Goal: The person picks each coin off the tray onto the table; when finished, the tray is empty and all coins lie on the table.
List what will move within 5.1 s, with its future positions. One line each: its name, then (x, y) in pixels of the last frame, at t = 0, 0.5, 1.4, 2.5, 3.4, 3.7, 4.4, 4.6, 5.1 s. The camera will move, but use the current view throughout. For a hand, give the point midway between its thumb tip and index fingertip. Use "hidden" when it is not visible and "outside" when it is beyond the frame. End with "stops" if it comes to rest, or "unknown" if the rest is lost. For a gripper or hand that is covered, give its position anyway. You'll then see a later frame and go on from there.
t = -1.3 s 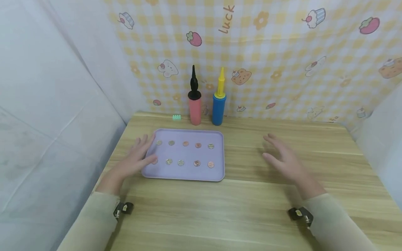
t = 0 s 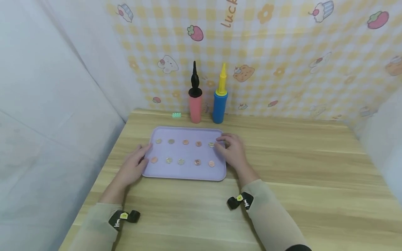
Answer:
silver coin: (211, 145) (211, 145) (212, 146) hidden (218, 140) (225, 139) (249, 139) (248, 140) hidden
right hand: (214, 143) (207, 144) (210, 147) (206, 147) (214, 140) (221, 138) (244, 138) stops

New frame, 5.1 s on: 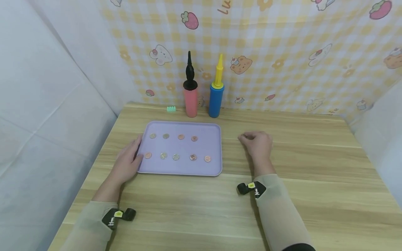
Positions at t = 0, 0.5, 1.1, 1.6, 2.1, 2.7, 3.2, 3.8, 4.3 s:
right hand: (240, 135) (240, 135) (227, 140) (206, 158) (203, 162) (204, 164) (200, 165) (204, 157) (205, 158)

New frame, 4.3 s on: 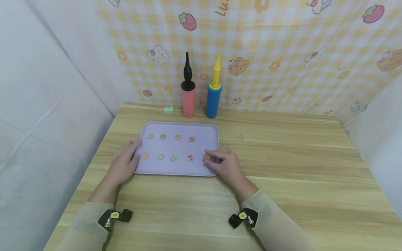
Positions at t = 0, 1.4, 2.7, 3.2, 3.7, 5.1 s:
copper coin: (207, 157) (244, 161) (241, 163) hidden hidden (241, 163)
right hand: (203, 158) (240, 163) (238, 164) (237, 163) (217, 155) (186, 159)

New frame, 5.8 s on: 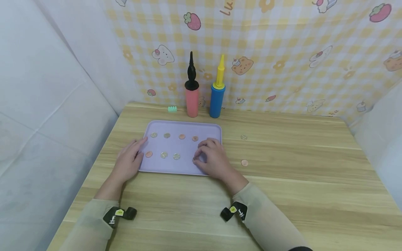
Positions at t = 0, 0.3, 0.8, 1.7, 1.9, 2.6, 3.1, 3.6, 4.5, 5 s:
dark copper coin: (194, 156) (195, 156) (196, 155) (198, 152) (198, 152) (207, 145) (234, 136) (263, 136) hidden hidden
right hand: (193, 161) (190, 162) (191, 158) (193, 154) (193, 153) (203, 147) (231, 136) (260, 135) (263, 138) (263, 137)

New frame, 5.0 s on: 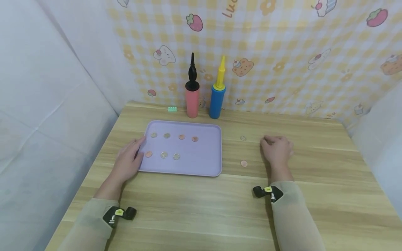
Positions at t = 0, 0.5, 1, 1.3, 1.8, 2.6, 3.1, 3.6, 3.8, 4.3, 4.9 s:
right hand: (263, 138) (263, 136) (260, 136) (250, 136) (228, 135) (200, 141) (191, 139) (192, 141) (192, 141) (190, 141) (188, 140)

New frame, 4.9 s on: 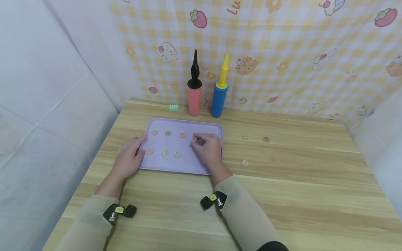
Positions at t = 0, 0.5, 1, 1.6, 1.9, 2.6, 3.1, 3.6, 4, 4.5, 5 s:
copper coin: (194, 139) (195, 138) (192, 139) (192, 140) (193, 142) (208, 147) (224, 153) (244, 159) (261, 164) (268, 166) (267, 167)
right hand: (189, 139) (192, 136) (188, 139) (188, 140) (189, 142) (204, 148) (219, 155) (241, 161) (258, 165) (264, 168) (265, 170)

